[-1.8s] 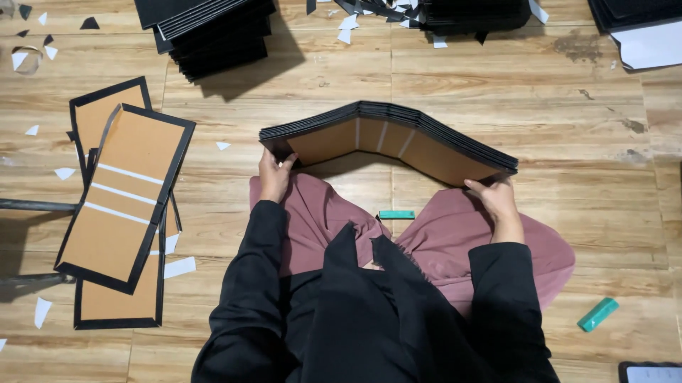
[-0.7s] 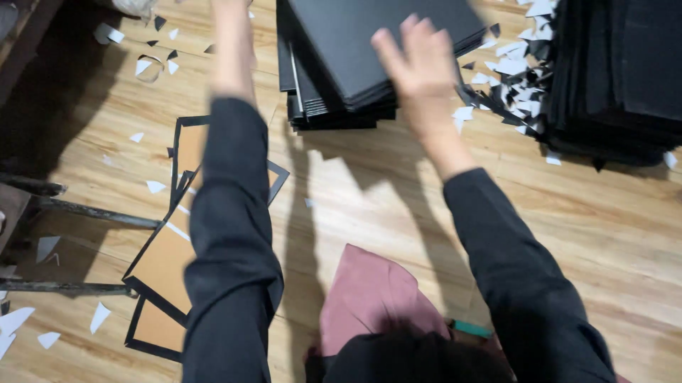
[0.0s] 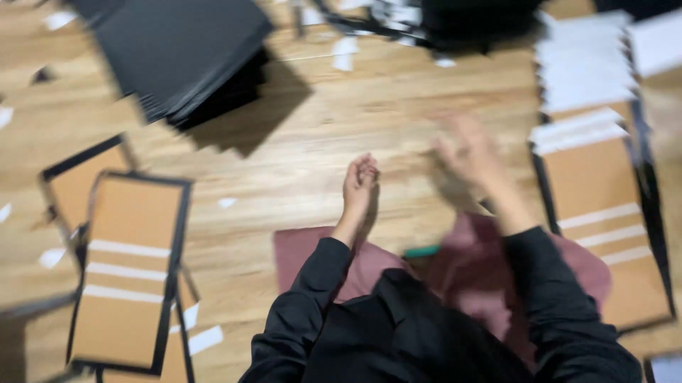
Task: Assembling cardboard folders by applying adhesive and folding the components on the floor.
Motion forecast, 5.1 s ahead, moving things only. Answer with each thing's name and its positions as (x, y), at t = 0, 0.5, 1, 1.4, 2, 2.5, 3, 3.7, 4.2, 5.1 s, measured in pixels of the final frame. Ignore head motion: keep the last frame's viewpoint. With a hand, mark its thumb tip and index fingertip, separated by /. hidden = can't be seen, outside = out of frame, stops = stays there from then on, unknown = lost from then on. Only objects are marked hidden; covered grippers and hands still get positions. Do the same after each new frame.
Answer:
stack of cardboard covers with white flaps: (591, 202) (570, 203) (593, 194) (601, 201) (660, 146) (581, 128) (458, 144) (487, 155) stops
green lighter: (422, 252) (422, 252) (422, 252) (422, 252) (422, 252) (422, 252) (422, 252) (406, 268) (455, 228) (459, 189)
black-edged cardboard cover: hidden hidden hidden hidden hidden hidden hidden (353, 180) (341, 191) (325, 195)
left hand: (371, 174)/(367, 155) (522, 210)/(514, 213) (576, 192)/(527, 188) (547, 205)/(533, 207) outside (597, 166)/(568, 149) (429, 179)/(410, 175) (418, 220)/(408, 193) (407, 194)/(415, 187) (403, 216)/(423, 192)
right hand: (432, 146)/(440, 119) (593, 180)/(628, 171) (601, 152)/(616, 160) (626, 161)/(618, 161) outside outside (539, 173)/(541, 173) (414, 270)/(409, 254) (431, 226)/(435, 220) (453, 196)/(452, 187)

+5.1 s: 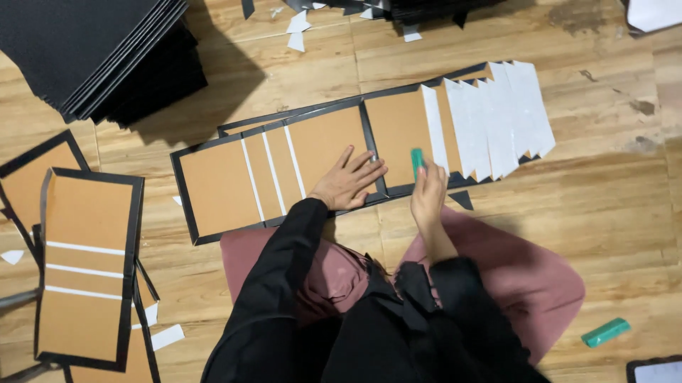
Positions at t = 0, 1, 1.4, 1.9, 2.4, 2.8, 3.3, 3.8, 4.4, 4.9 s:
green lighter: (418, 163) (374, 204) (377, 223) (458, 202) (502, 180) (418, 88) (417, 171) (401, 82) (421, 190) (485, 165)
black-edged cardboard cover: (277, 170) (275, 166) (273, 173) (228, 188) stops
black-edged cardboard cover: hidden hidden hidden (349, 142) (338, 148) (319, 149) (319, 153) (314, 150) (319, 149) (313, 137)
left hand: (364, 190)/(386, 164) (356, 178)/(380, 159) (350, 180)/(369, 160) (430, 164)/(467, 161) (408, 174)/(436, 160) (403, 172)/(421, 158) (398, 169)/(405, 160) (392, 168)/(406, 153) (405, 158)/(424, 156) (424, 153)/(438, 143)
right hand: (420, 167)/(421, 157) (377, 209)/(382, 200) (384, 218)/(387, 208) (439, 191)/(446, 196) (489, 180)/(484, 175) (416, 111)/(425, 97) (420, 192)/(427, 180) (408, 109)/(414, 96) (428, 204)/(432, 190) (454, 168)/(472, 159)

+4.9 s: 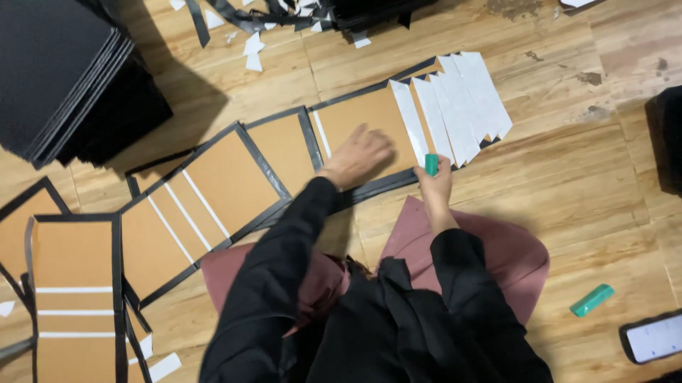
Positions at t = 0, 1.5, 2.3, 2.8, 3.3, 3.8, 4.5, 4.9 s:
green lighter: (432, 164) (393, 189) (385, 171) (437, 192) (410, 192) (414, 188) (361, 113) (372, 208)
black-edged cardboard cover: (341, 133) (327, 149) (320, 148) (299, 151) (280, 157) stops
black-edged cardboard cover: hidden hidden hidden (373, 143) (345, 145) (343, 146) (338, 155) (340, 151)
left hand: (380, 158)/(390, 147) (373, 173)/(374, 162) (366, 168)/(377, 148) (354, 186)/(366, 166) (373, 186)/(416, 163) (370, 197)/(392, 174) (364, 190)/(365, 180) (356, 185)/(359, 175)
right hand: (415, 168)/(432, 157) (400, 201)/(399, 190) (392, 175)/(394, 169) (438, 180)/(436, 182) (396, 196)/(403, 195) (406, 193)/(405, 190) (363, 126)/(362, 113) (373, 216)/(374, 205)

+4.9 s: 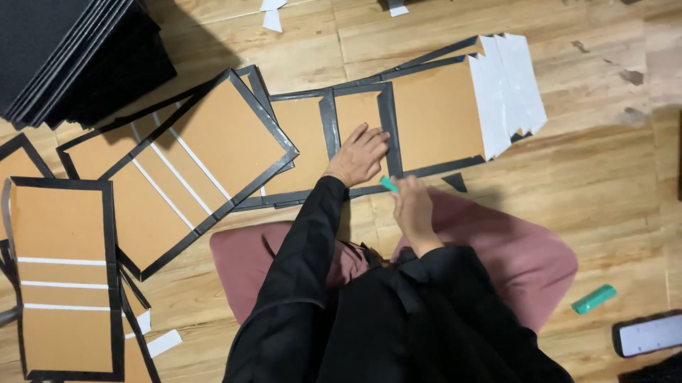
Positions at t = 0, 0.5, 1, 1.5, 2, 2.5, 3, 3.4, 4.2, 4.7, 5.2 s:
green lighter: (390, 185) (461, 188) (469, 162) (467, 164) (451, 173) (437, 86) (438, 148) (455, 171) (469, 161) (470, 154) (473, 144)
black-edged cardboard cover: (357, 122) (352, 121) (315, 145) (330, 127) stops
black-edged cardboard cover: hidden hidden hidden (404, 107) (384, 109) (373, 113) (374, 112) (370, 112) (374, 109) (349, 110) (345, 123)
black-edged cardboard cover: hidden hidden hidden hidden hidden hidden hidden hidden (441, 109) (411, 114) (398, 109)
left hand: (379, 159)/(382, 149) (371, 186)/(390, 172) (362, 181)/(364, 158) (491, 120)/(513, 120) (429, 145)/(455, 126) (422, 154)/(438, 131) (419, 148)/(434, 125) (414, 150)/(436, 133) (402, 144)/(417, 135) (373, 147)/(386, 134) (427, 151)/(451, 122)
right hand: (390, 193)/(392, 182) (476, 167)/(469, 171) (464, 146)/(471, 151) (456, 152)/(459, 159) (455, 157)/(455, 160) (434, 97)/(440, 83) (432, 154)/(439, 141) (464, 166)/(463, 158) (460, 150)/(465, 150) (458, 155)/(469, 143) (475, 141)/(467, 132)

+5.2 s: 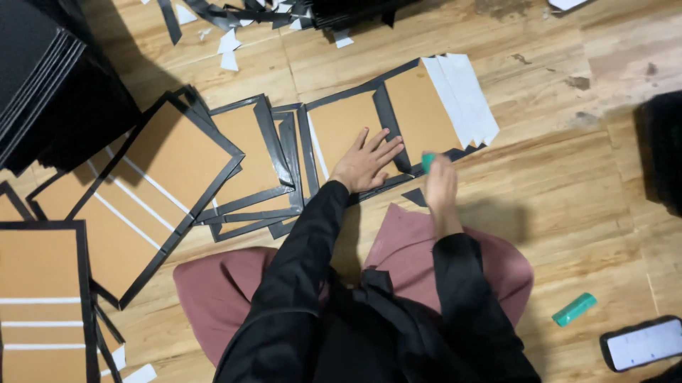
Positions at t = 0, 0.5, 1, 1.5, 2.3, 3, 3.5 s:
green lighter: (428, 162) (375, 85) (407, 183) (380, 114) (465, 157) (460, 161) (451, 165)
black-edged cardboard cover: (346, 133) (335, 129) (333, 132) (332, 126) (333, 141) (322, 141) (316, 157)
black-edged cardboard cover: hidden hidden hidden hidden (403, 125) (383, 126) (370, 132)
left hand: (384, 171)/(403, 142) (379, 167)/(391, 145) (377, 164)/(385, 147) (372, 159)/(378, 139) (370, 171)/(381, 164) (344, 177)/(354, 163) (420, 150)/(431, 141)
right hand: (428, 159)/(422, 150) (377, 97)/(375, 81) (409, 193)/(409, 181) (383, 123)/(383, 109) (449, 154)/(464, 153) (448, 150)/(458, 151) (430, 171)/(445, 158)

